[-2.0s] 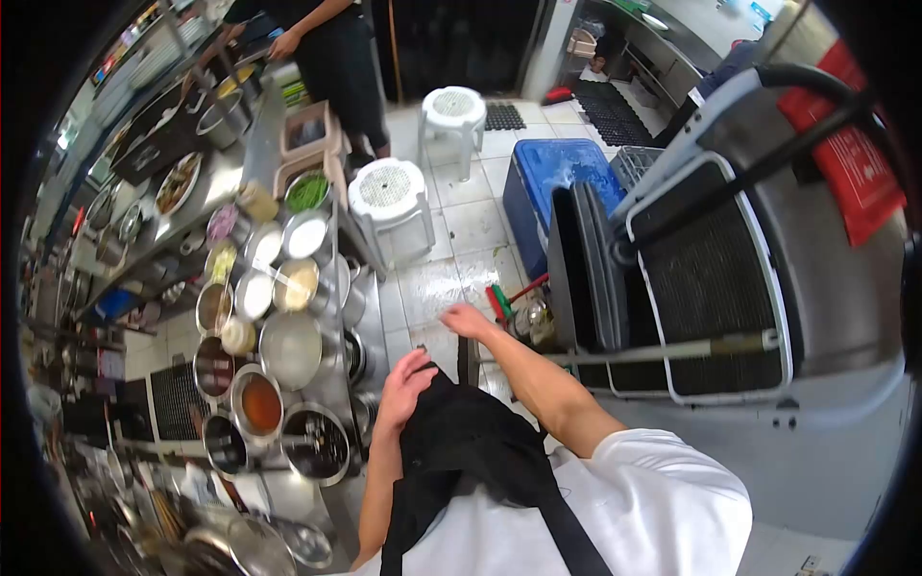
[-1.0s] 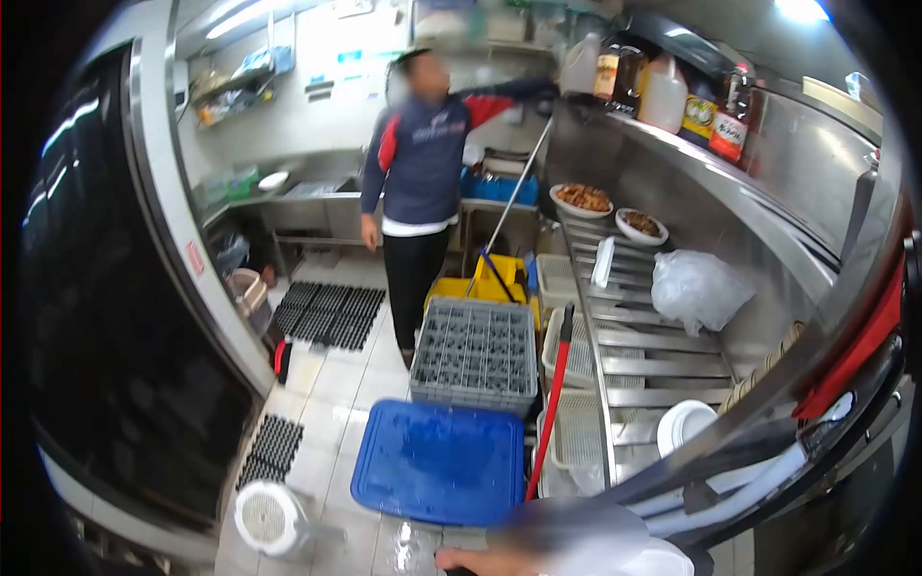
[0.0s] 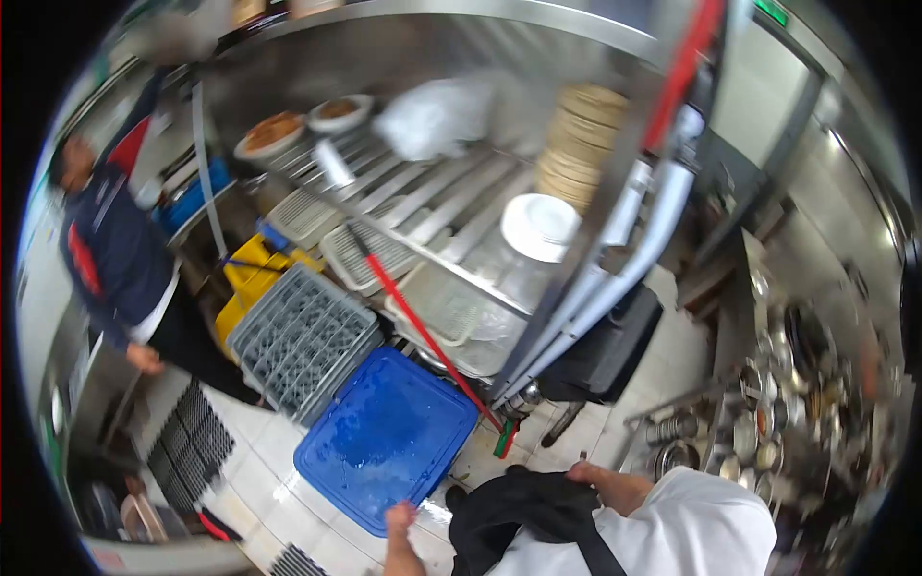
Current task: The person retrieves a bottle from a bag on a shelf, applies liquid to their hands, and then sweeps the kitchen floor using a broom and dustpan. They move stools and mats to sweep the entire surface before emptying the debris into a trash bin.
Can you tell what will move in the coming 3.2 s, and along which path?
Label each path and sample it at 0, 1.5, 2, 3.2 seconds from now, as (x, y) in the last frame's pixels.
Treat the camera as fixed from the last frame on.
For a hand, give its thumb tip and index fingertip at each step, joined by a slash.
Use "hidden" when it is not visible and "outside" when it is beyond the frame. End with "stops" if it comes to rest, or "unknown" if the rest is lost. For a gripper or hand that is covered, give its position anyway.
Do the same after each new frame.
grey metal door: hidden (636, 123) (715, 142) hidden
left hand: (413, 501)/(413, 500) (692, 95)/(690, 99) (731, 140)/(724, 124) (526, 176)/(519, 179)
right hand: (561, 474)/(568, 473) (676, 341)/(674, 347) (687, 292)/(684, 295) (582, 168)/(580, 172)

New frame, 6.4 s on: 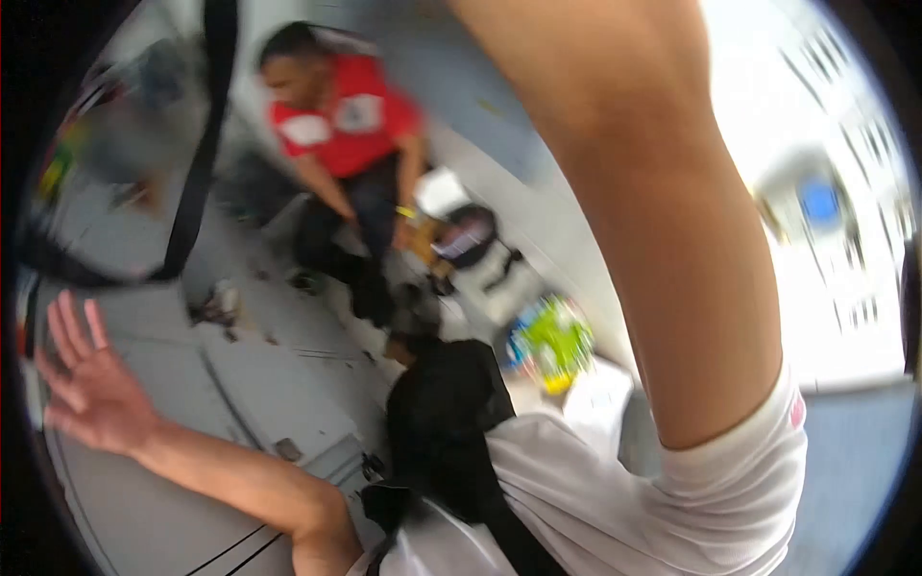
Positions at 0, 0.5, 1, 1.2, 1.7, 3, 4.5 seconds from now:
black zippered bag: hidden (625, 352) (600, 328) (603, 326) (590, 332) (616, 332) (618, 328)

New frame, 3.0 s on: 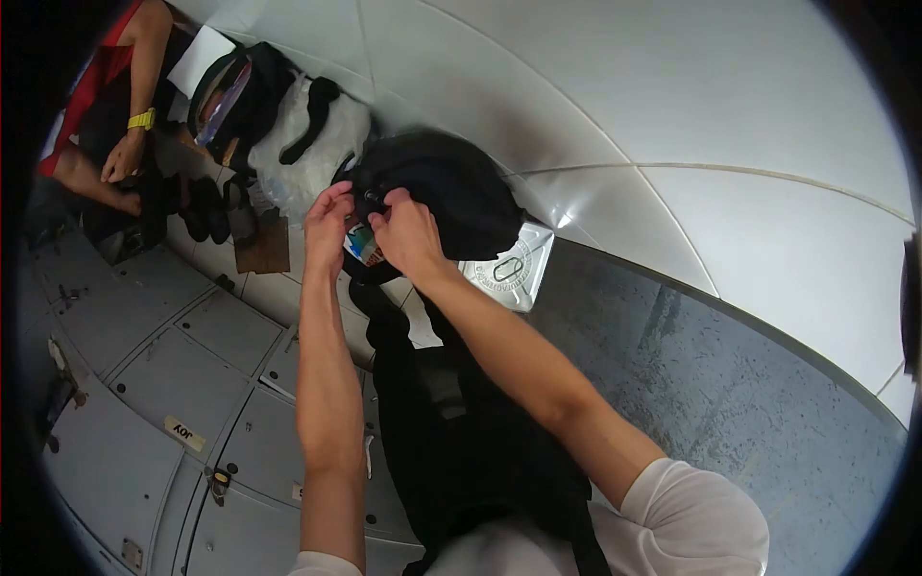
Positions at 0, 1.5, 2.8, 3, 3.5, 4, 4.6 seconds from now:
black zippered bag: (432, 199) (421, 198) (401, 224) (404, 214) (415, 214) (429, 233) (614, 417)
green plastic bottle: hidden hidden (396, 201) (396, 201) (431, 197) (482, 223) (660, 532)
left hand: (346, 194)/(349, 182) (328, 185)/(334, 178) (332, 233)/(318, 180) (357, 219)/(351, 159) (369, 194)/(366, 163) (415, 222)/(445, 161) (578, 431)/(620, 390)
right hand: (378, 211)/(390, 195) (359, 199)/(365, 171) (511, 210)/(509, 205) (463, 209)/(460, 184) (470, 219)/(476, 180) (475, 233)/(486, 210) (608, 462)/(637, 432)

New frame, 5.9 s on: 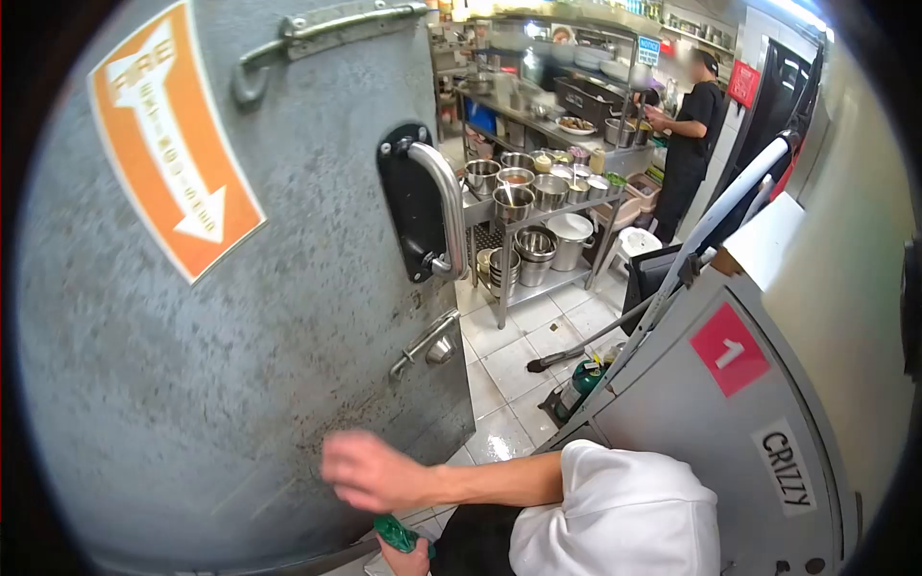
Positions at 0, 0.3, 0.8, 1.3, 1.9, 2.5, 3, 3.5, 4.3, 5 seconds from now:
grey metal door: (259, 302) (288, 254) (298, 249) stops
green plastic bottle: (401, 537) (424, 486) (462, 448) (510, 473) (488, 452) (490, 448) (510, 451) (517, 429) (497, 399) (482, 336)
left hand: (421, 540)/(385, 519) (420, 496)/(405, 477) (455, 435)/(448, 413) (499, 456)/(503, 447) (468, 438)/(474, 430) (463, 423)/(466, 419) (497, 397)/(510, 398) (479, 362)/(501, 364) (473, 319)/(493, 318) (444, 298)/(459, 295)
right hand: (358, 489)/(345, 467) (338, 404)/(326, 365) (466, 469)/(462, 438) (513, 495)/(506, 464) (503, 478)/(503, 447) (503, 469)/(501, 436) (519, 472)/(498, 436) (519, 444)/(527, 406) (490, 406)/(507, 364) (488, 340)/(481, 302)

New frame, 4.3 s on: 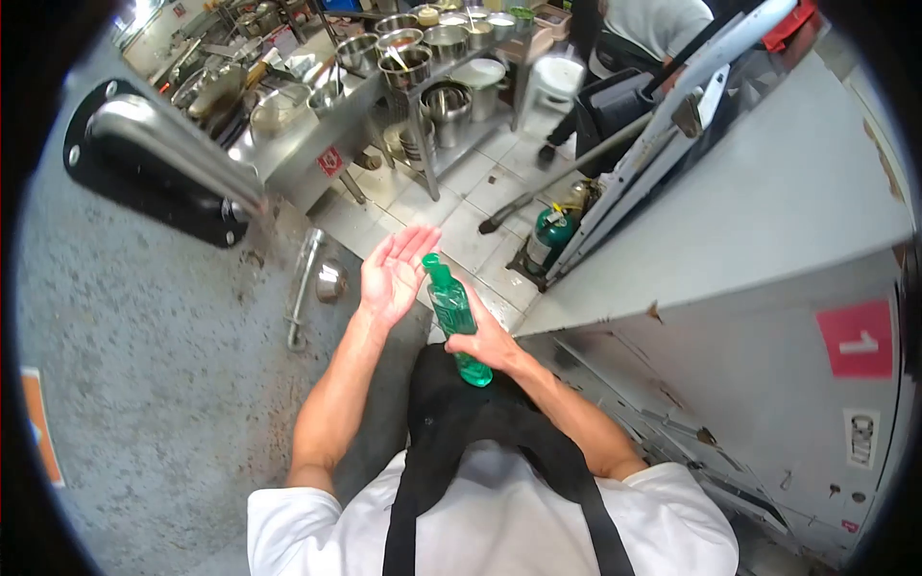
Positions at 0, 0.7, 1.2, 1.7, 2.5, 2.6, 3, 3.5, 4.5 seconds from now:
green plastic bottle: (457, 321) (410, 246) (422, 181) (417, 188) (298, 139) stops
left hand: (386, 232)/(412, 220) (345, 215)/(363, 202) (346, 193)/(357, 177) (344, 200)/(351, 183) (378, 250)/(376, 235) (376, 249)/(375, 234) (363, 243)/(364, 227) (373, 211)/(366, 207) (401, 219)/(406, 218)
right hand: (450, 340)/(451, 274) (418, 245)/(391, 202) (423, 193)/(380, 180) (421, 182)/(372, 174) (291, 141)/(287, 105) (292, 142)/(289, 104) (308, 133)/(310, 99) (374, 198)/(373, 200) (417, 256)/(409, 260)

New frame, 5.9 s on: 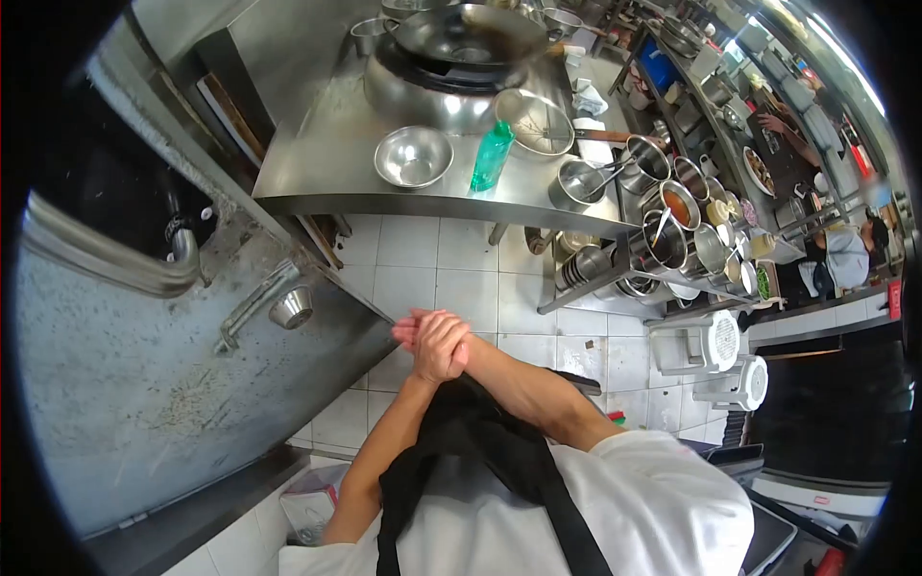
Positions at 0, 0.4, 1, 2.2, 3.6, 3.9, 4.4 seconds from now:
green plastic bottle: (491, 157) (491, 157) (491, 153) (449, 318) (377, 432) (326, 521) outside
left hand: (467, 338)/(468, 322) (460, 311)/(460, 305) (463, 281)/(471, 265) (369, 303)/(384, 286) (295, 483)/(292, 455) (275, 567)/(263, 553) outside
right hand: (411, 304)/(400, 317) (417, 310)/(423, 308) (477, 143)/(520, 117) (461, 358)/(408, 312) (379, 467)/(305, 451) (325, 554)/(278, 554) outside

